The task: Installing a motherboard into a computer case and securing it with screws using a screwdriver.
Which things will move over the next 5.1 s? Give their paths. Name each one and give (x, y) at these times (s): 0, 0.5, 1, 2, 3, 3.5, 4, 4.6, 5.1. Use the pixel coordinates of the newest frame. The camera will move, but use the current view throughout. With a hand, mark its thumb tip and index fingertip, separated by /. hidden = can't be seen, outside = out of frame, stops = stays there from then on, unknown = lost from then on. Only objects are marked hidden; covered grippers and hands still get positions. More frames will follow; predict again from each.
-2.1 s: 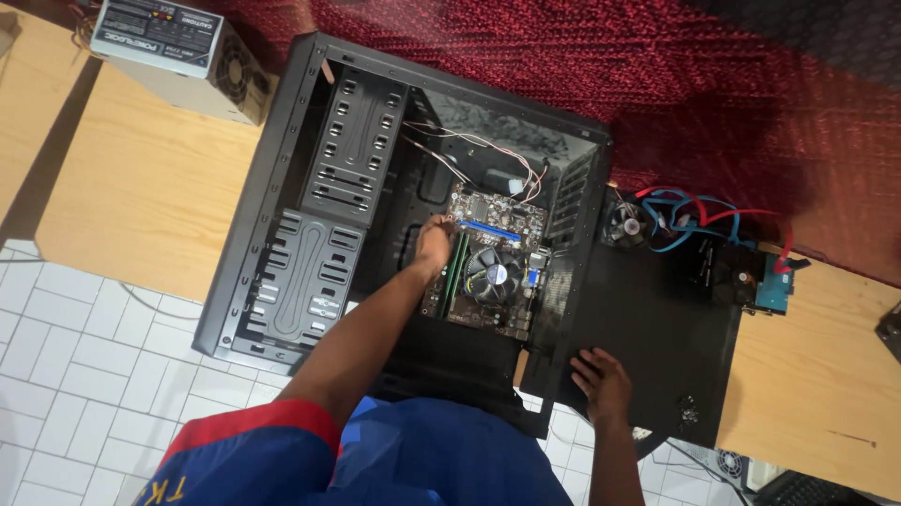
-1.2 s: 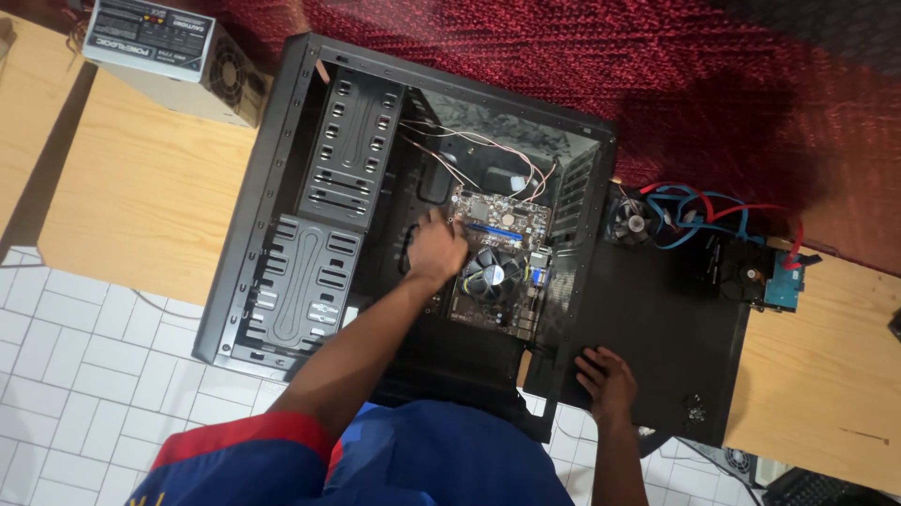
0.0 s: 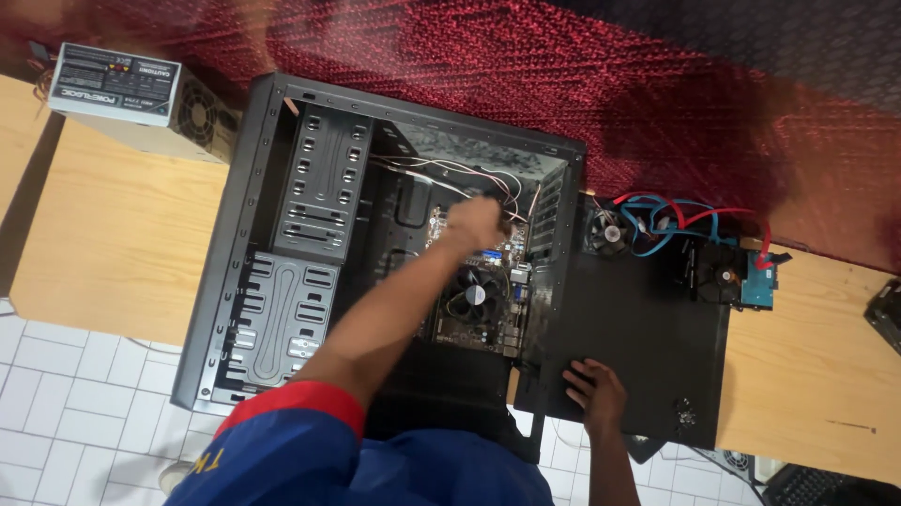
bundle of thin red and white wires: (462, 180) (452, 159) (454, 174) stops
left hand: (497, 232)/(495, 233) (465, 178)/(470, 180) (455, 224)/(438, 214) (448, 326)/(411, 262) (429, 271)/(404, 265) (425, 272)/(424, 253) (426, 265)/(427, 250) (435, 273)/(418, 267) (434, 286)/(429, 276)
right hand: (590, 369)/(586, 362) (594, 368)/(586, 362) (591, 363)/(586, 358) (556, 336)/(571, 289) (542, 332)/(571, 284) (542, 332)/(571, 286) (540, 329)/(572, 285) (538, 330)/(573, 286) (579, 315)/(577, 294)

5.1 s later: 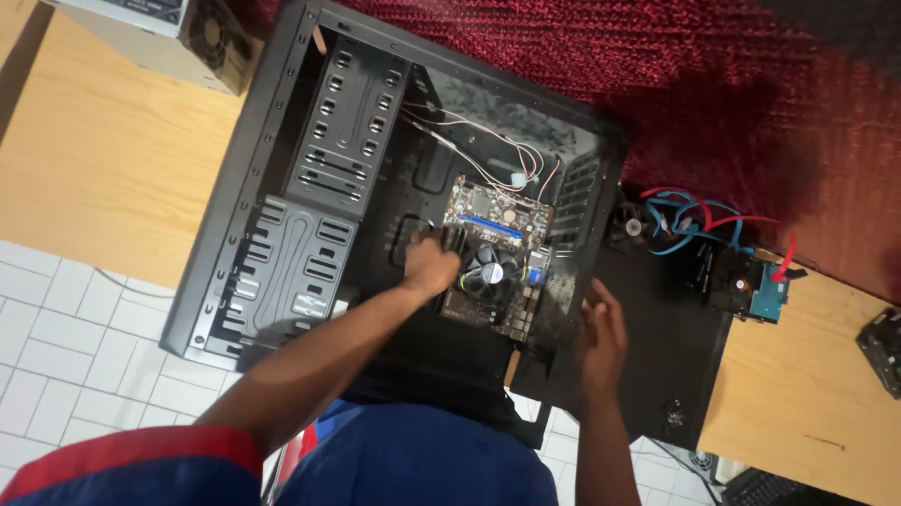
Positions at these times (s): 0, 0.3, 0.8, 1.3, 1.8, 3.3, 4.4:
left hand: (449, 261)/(443, 249) (518, 275)/(530, 248) (536, 281)/(547, 263) (553, 266)/(540, 245) (568, 276)/(548, 258) (447, 244)/(442, 240) (442, 243)/(440, 241)
right hand: (601, 309)/(600, 287) (594, 317)/(596, 302) (575, 347)/(576, 334) (562, 339)/(559, 324) (563, 339)/(552, 326) (531, 369)/(565, 326) (534, 374)/(565, 334)

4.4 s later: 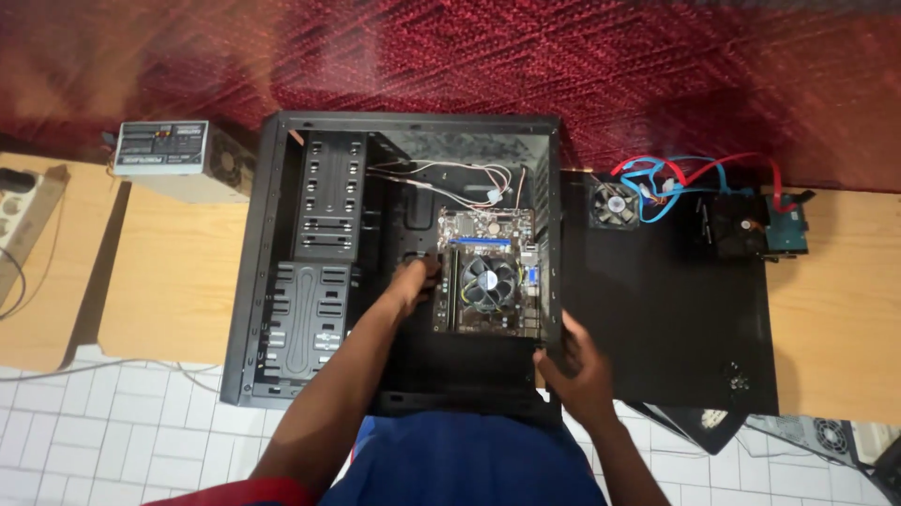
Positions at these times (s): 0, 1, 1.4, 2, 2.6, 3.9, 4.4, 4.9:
screwdriver with dark green handle: hidden hidden hidden (604, 300) (665, 366) (748, 354) (804, 344) (803, 343)
left hand: (438, 264)/(439, 264) (459, 276)/(443, 253) stops
right hand: (539, 354)/(561, 311) (565, 353)/(574, 320) (573, 266)/(574, 258) (617, 271)/(604, 248) (639, 356)/(632, 328) (740, 362)/(759, 372) (751, 334)/(755, 323) (749, 343)/(749, 334)

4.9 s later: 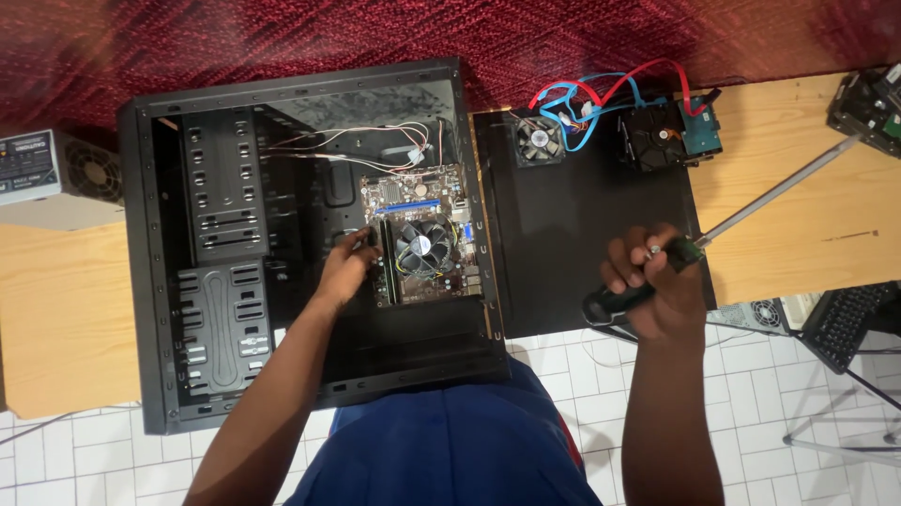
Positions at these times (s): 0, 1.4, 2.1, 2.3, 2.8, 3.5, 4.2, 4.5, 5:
screwdriver with dark green handle: (701, 243) (486, 347) (465, 365) (466, 364) (463, 372) (486, 297) (507, 273) (535, 262) (473, 273)
small silver screw: (655, 250) hidden (377, 330) (377, 332) (365, 338) (343, 314) (414, 266) (434, 252) (382, 277)
left hand: (383, 251)/(373, 231) (453, 376)/(461, 368) (369, 337)/(376, 321) (373, 336)/(379, 322) (366, 340)/(375, 331) (341, 321)/(347, 314) (336, 289)/(374, 292) (338, 266)/(326, 233) (376, 258)/(378, 263)
right hand: (655, 255)/(653, 246) (463, 370)/(465, 374) (472, 386)/(453, 350) (472, 384)/(454, 349) (484, 396)/(477, 364) (550, 316)/(550, 276) (569, 289)/(542, 274) (603, 269)/(597, 250) (517, 272)/(552, 242)

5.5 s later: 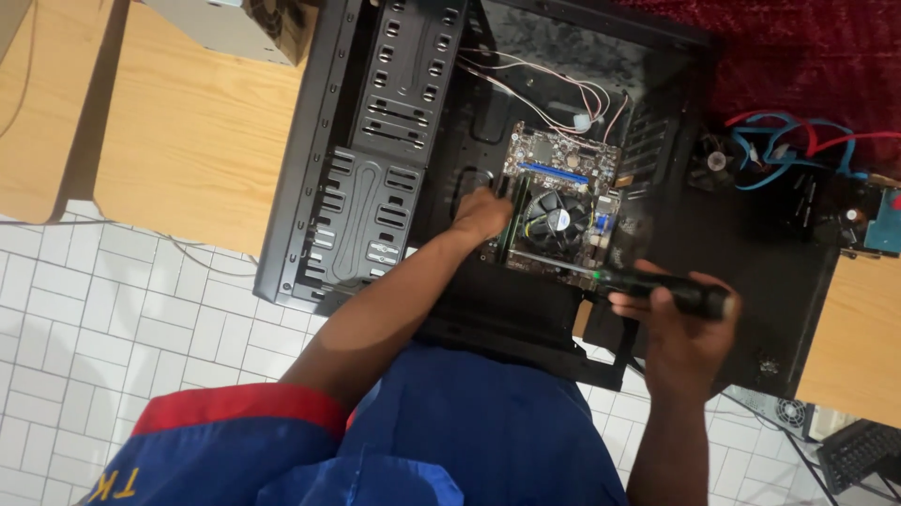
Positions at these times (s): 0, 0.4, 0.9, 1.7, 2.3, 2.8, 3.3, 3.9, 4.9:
screwdriver with dark green handle: (605, 277) (583, 273) (562, 267) (562, 263) (529, 278) (532, 278) (547, 267) (533, 270) (534, 276)
left hand: (508, 203)/(495, 207) (502, 204)/(495, 213) (505, 200)/(477, 183) (512, 205)/(483, 180) (530, 204)/(513, 205) (530, 203)/(509, 204) (524, 202)/(505, 197) (524, 213)/(505, 206) (518, 217)/(500, 210)
right hand: (661, 292)/(695, 279) (610, 284)/(648, 268) (559, 275)/(592, 256) (551, 272)/(583, 253) (521, 299)/(510, 263) (509, 298)/(510, 266) (531, 277)/(525, 250) (520, 289)/(515, 256) (525, 295)/(510, 258)

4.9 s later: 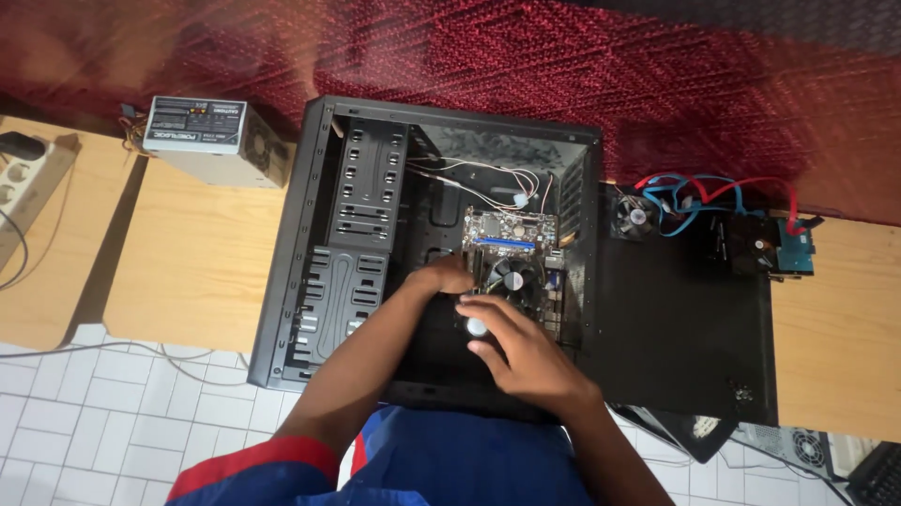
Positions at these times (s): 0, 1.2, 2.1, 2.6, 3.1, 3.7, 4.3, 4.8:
screwdriver with dark green handle: (476, 325) (471, 318) (469, 330) (465, 325) (466, 339) (475, 337) (475, 342) (460, 337)
left hand: (476, 284)/(463, 281) (479, 279)/(471, 263) (488, 276)/(473, 274) (487, 270)/(484, 270) (488, 260)/(489, 258) (493, 257)/(489, 257) stops
right hand: (471, 342)/(455, 313) (467, 335)/(454, 308) (466, 345)/(452, 325) (490, 355)/(451, 327) (457, 354)/(446, 333) (464, 347)/(458, 341) (452, 356)/(466, 332) (463, 352)/(441, 332)

